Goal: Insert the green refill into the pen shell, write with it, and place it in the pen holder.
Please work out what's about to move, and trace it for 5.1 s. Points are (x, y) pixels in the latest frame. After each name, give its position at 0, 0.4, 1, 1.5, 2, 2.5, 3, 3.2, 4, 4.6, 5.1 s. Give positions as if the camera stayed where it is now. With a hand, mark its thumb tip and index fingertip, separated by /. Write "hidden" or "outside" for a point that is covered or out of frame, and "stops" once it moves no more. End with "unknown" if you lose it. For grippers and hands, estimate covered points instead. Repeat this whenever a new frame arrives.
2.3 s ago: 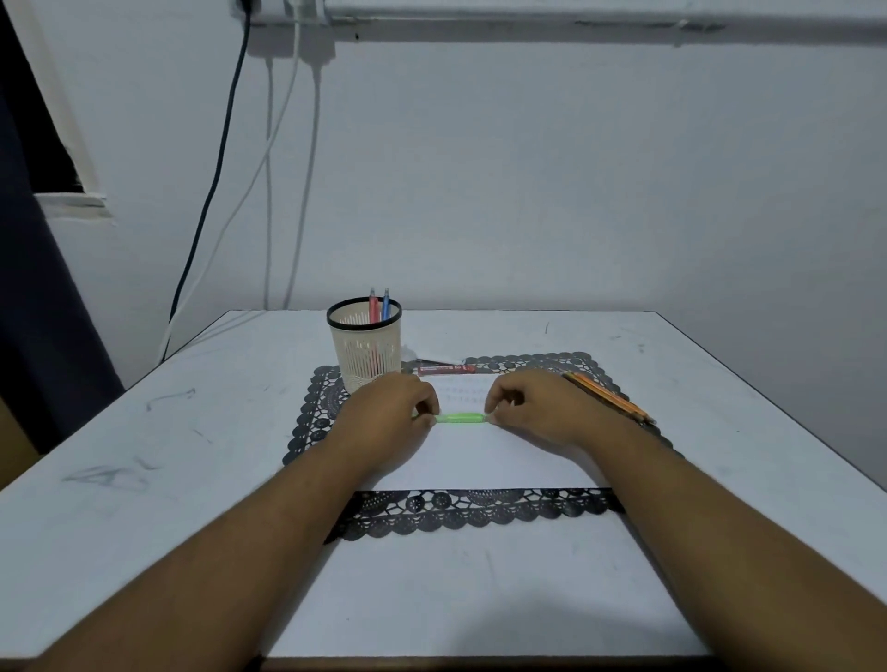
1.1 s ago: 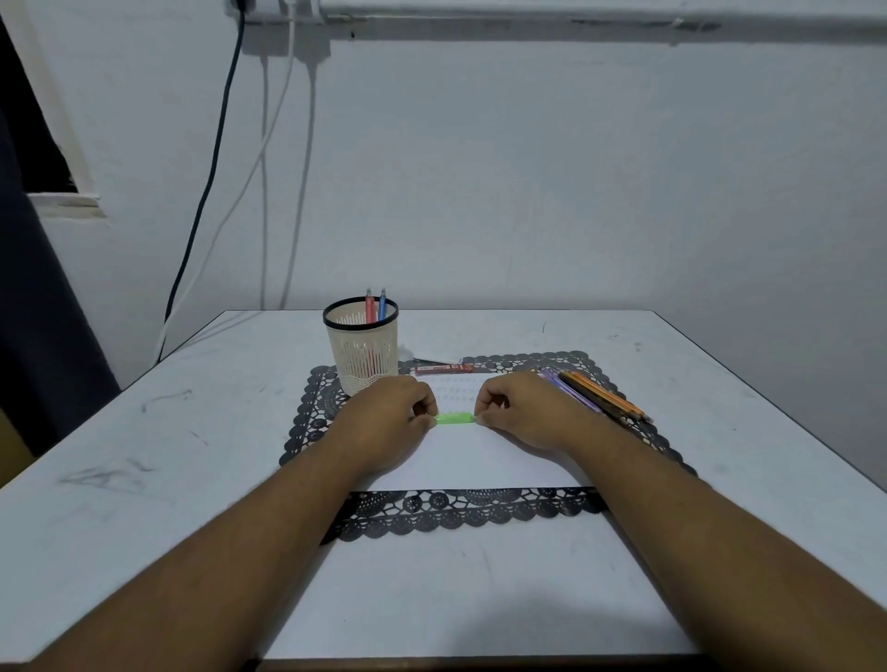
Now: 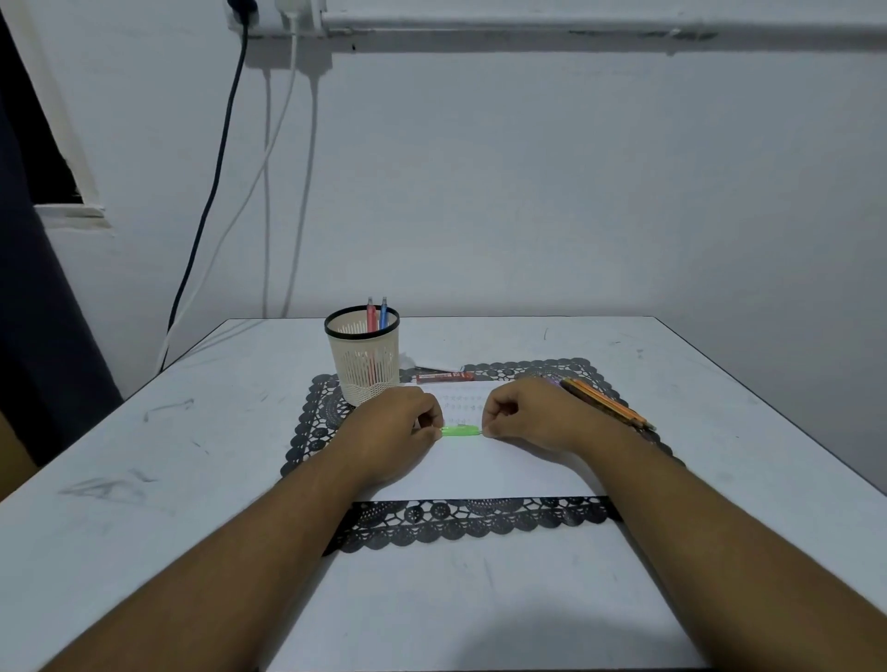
red lead refill case: (445, 377) (445, 377) (445, 377) (445, 377) (440, 375) (441, 375) (440, 372) (432, 385) (442, 377) (433, 363) (433, 351)
left hand: (436, 427)/(439, 429) (437, 425)/(439, 427) (446, 430)/(450, 430) (435, 429)/(439, 430) (444, 426)/(442, 424) (449, 426)/(444, 420) (444, 393)/(438, 354) (444, 387)/(442, 372) (446, 389)/(446, 379) (427, 372)/(431, 350) (438, 360)/(433, 344)
right hand: (488, 429)/(489, 431) (494, 425)/(496, 427) (481, 406)/(478, 415) (500, 379)/(495, 387) (462, 373)/(457, 371) (470, 378)/(464, 378) (460, 366)/(459, 368) (452, 366)/(451, 369) (470, 354)/(454, 357) (455, 372)/(450, 371) (445, 376)/(437, 377)

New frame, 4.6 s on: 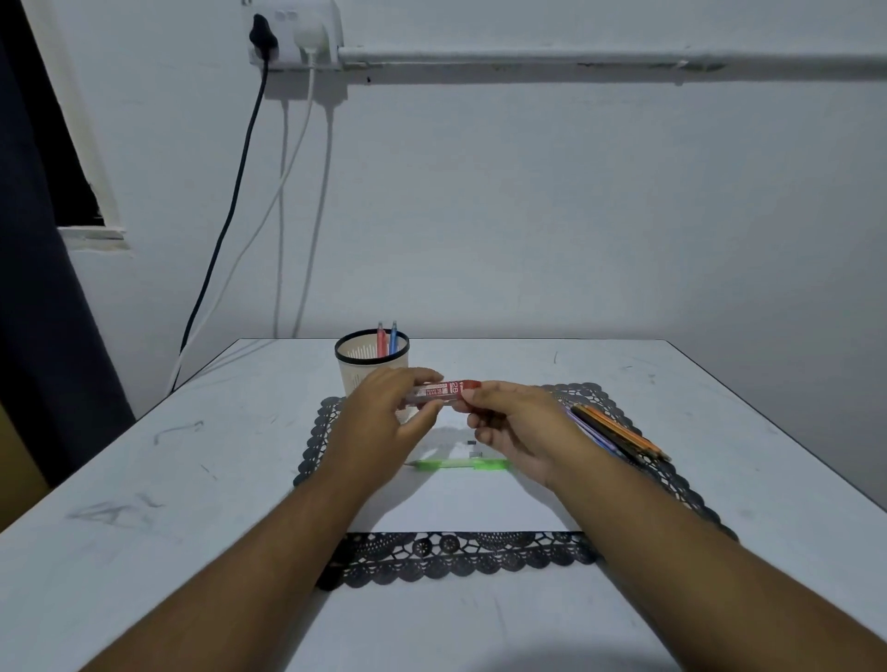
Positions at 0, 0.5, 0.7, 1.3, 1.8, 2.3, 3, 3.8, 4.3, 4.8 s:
red lead refill case: (443, 392) (443, 380) (442, 379) (437, 378) (436, 389) (441, 408) (441, 409) (441, 410) (441, 409) (445, 403)
left hand: (437, 400)/(441, 377) (448, 389)/(443, 372) (443, 384)/(439, 366) (443, 382)/(435, 366) (439, 397)/(437, 377) (447, 426)/(449, 397) (448, 427)/(449, 400) (449, 427)/(450, 397) (450, 423)/(450, 397) (453, 423)/(457, 398)
right hand: (465, 400)/(460, 398) (455, 404)/(446, 404) (454, 400)/(442, 403) (456, 399)/(443, 402) (468, 384)/(465, 392) (460, 399)/(463, 397) (469, 395)/(467, 386) (478, 380)/(478, 379) (473, 380)/(473, 380) (466, 387)/(463, 385)

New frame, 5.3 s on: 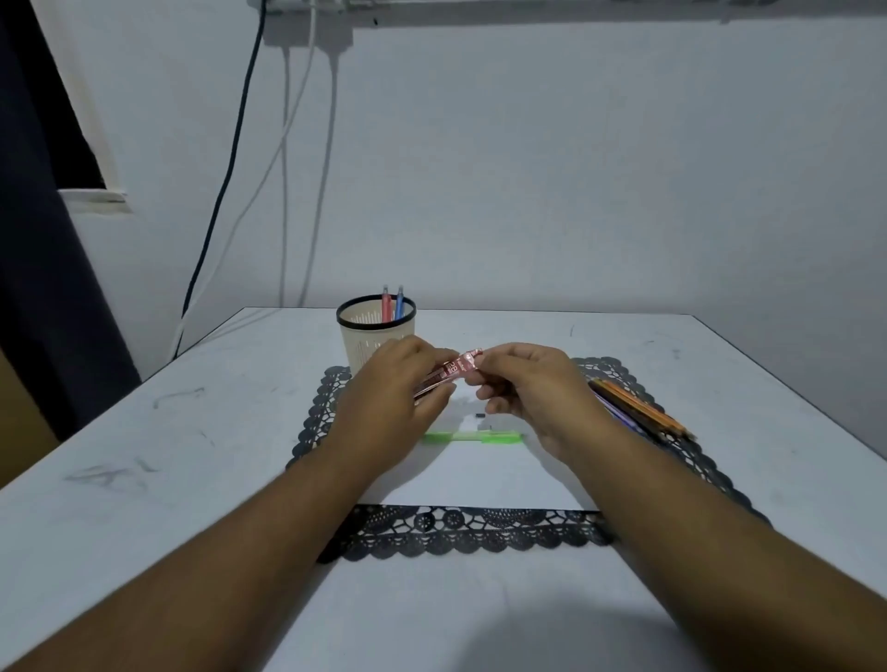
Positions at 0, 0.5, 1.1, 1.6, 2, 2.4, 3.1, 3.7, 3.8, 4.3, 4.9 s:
red lead refill case: (449, 371) (442, 360) (440, 348) (441, 349) (446, 367) (459, 380) (462, 378) (451, 368) (448, 368) (428, 352) (484, 348)
left hand: (450, 383)/(455, 355) (450, 368)/(446, 348) (449, 356)/(443, 341) (453, 358)/(445, 343) (449, 375)/(444, 359) (460, 382)/(457, 378) (466, 381)/(458, 380) (445, 378)/(437, 379) (442, 366)/(448, 364) (423, 354)/(430, 338) (474, 357)/(489, 346)
right hand: (482, 365)/(474, 367) (470, 368)/(462, 371) (463, 367)/(454, 377) (462, 372)/(451, 381) (479, 354)/(480, 362) (474, 347)/(479, 355) (471, 347)/(474, 339) (552, 321)/(556, 323) (555, 326)/(558, 327) (535, 337)/(536, 336) (553, 333)/(554, 334)

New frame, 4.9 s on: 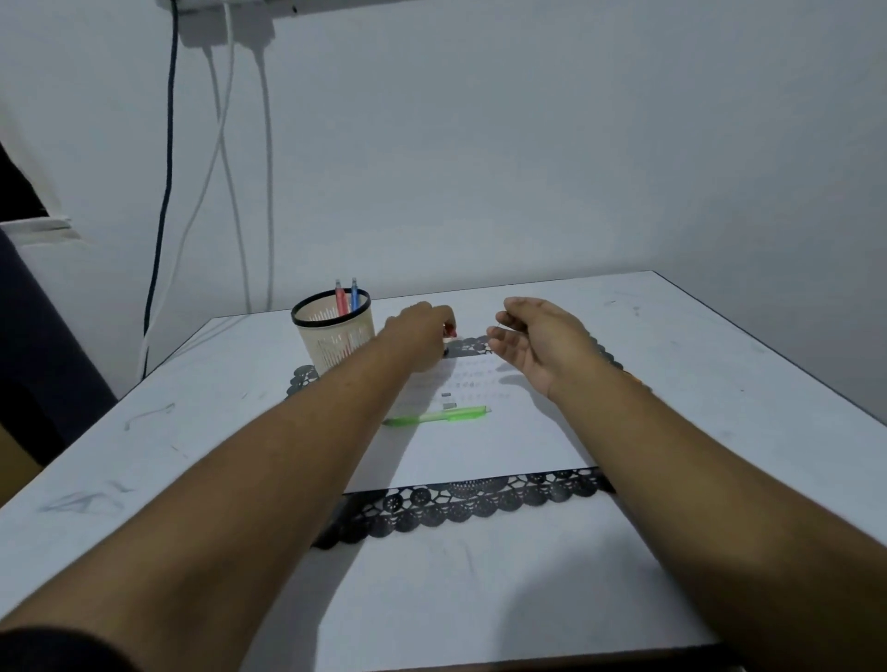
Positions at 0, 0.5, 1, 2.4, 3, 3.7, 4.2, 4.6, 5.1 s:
green mechanical pencil: (434, 417) (434, 417) (434, 417) (427, 371) (416, 366) (414, 365) stops
red lead refill case: (448, 330) (422, 350) stops
thin pencil lead: hidden hidden hidden hidden (479, 302) (463, 318) (457, 321) (456, 317) (450, 318)
left hand: (437, 339)/(451, 327) (426, 344)/(448, 337) (431, 390)/(427, 388) (407, 377)/(411, 383) (404, 372)/(410, 384) (403, 372)/(409, 384) stops
right hand: (504, 307)/(505, 308) (490, 307)/(493, 309) (492, 310)/(492, 314) (475, 302)/(471, 302) (486, 283)/(483, 284) (473, 293)/(470, 296) (466, 296)/(470, 296) (465, 295)/(469, 295) (462, 298)/(462, 298)

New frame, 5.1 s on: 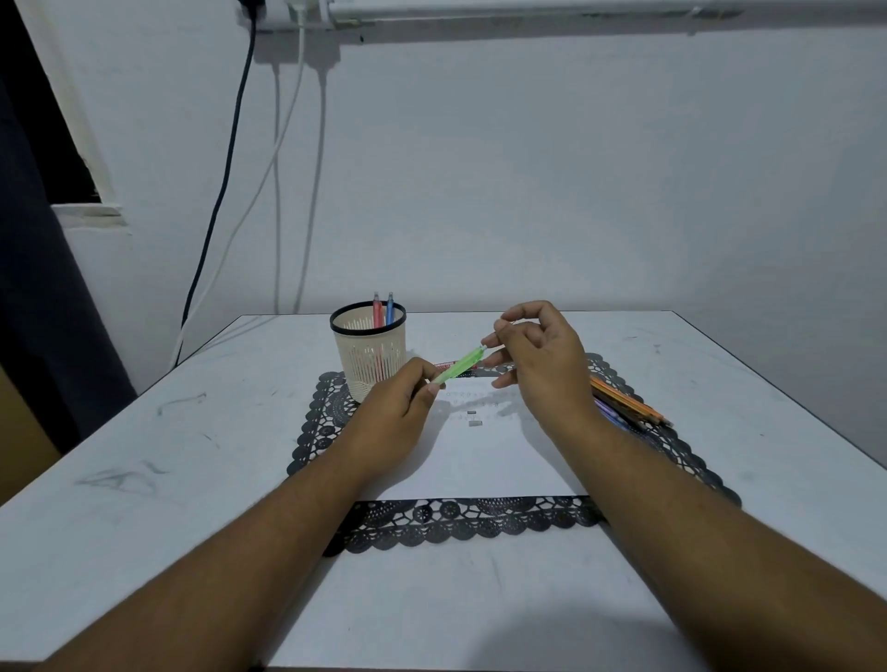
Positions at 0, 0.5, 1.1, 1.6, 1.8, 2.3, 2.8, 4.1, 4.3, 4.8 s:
small translucent pencil cap: (475, 423) (475, 423) (475, 423) (475, 423) (475, 423) (475, 423) (475, 423) (485, 364) (489, 354) (482, 360)
small dark eraser plug: (471, 412) (471, 412) (469, 413) (479, 374) (482, 358) (480, 351) (476, 352) (475, 357) (476, 357) hidden
right hand: (504, 320)/(504, 320) (483, 341)/(472, 334) (469, 406)/(469, 410) (484, 382)/(478, 389) (495, 361)/(480, 363) (489, 349)/(481, 345) (483, 352)/(478, 352) (499, 361)/(486, 363) (495, 356)/(489, 353) (488, 356)/(484, 360)

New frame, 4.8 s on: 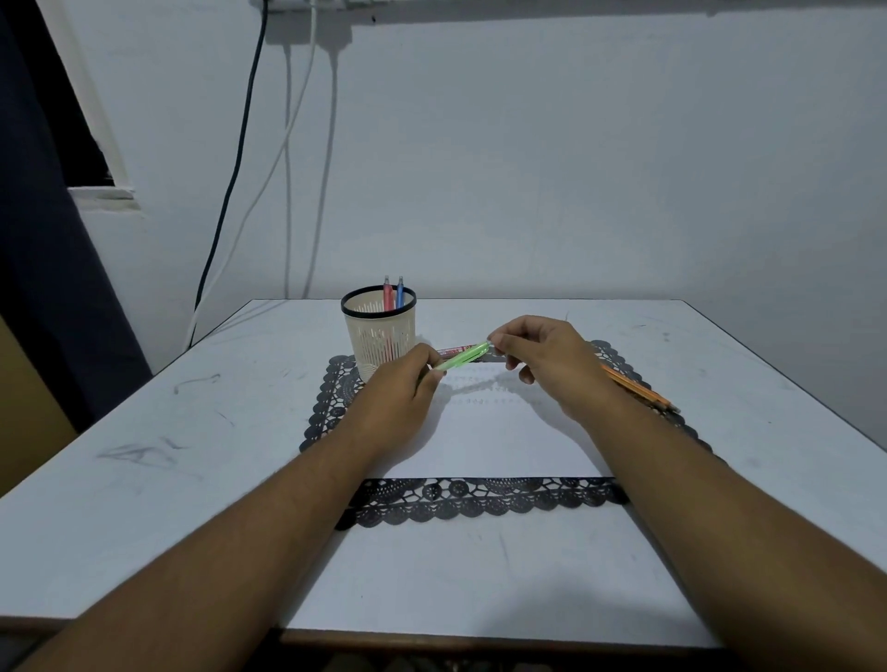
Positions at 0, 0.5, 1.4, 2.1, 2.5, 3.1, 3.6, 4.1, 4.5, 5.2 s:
green mechanical pencil: (449, 364) (459, 360) (519, 335) (512, 343) stops
small translucent pencil cap: (492, 342) (495, 332) (560, 290) (549, 299) stops
left hand: (440, 367)/(445, 373) (451, 367)/(454, 373) (466, 392)/(469, 393) (467, 392)/(464, 399) stops
right hand: (498, 340)/(494, 344) (480, 346)/(474, 348) (554, 287)/(544, 325) (545, 297)/(542, 330) stops

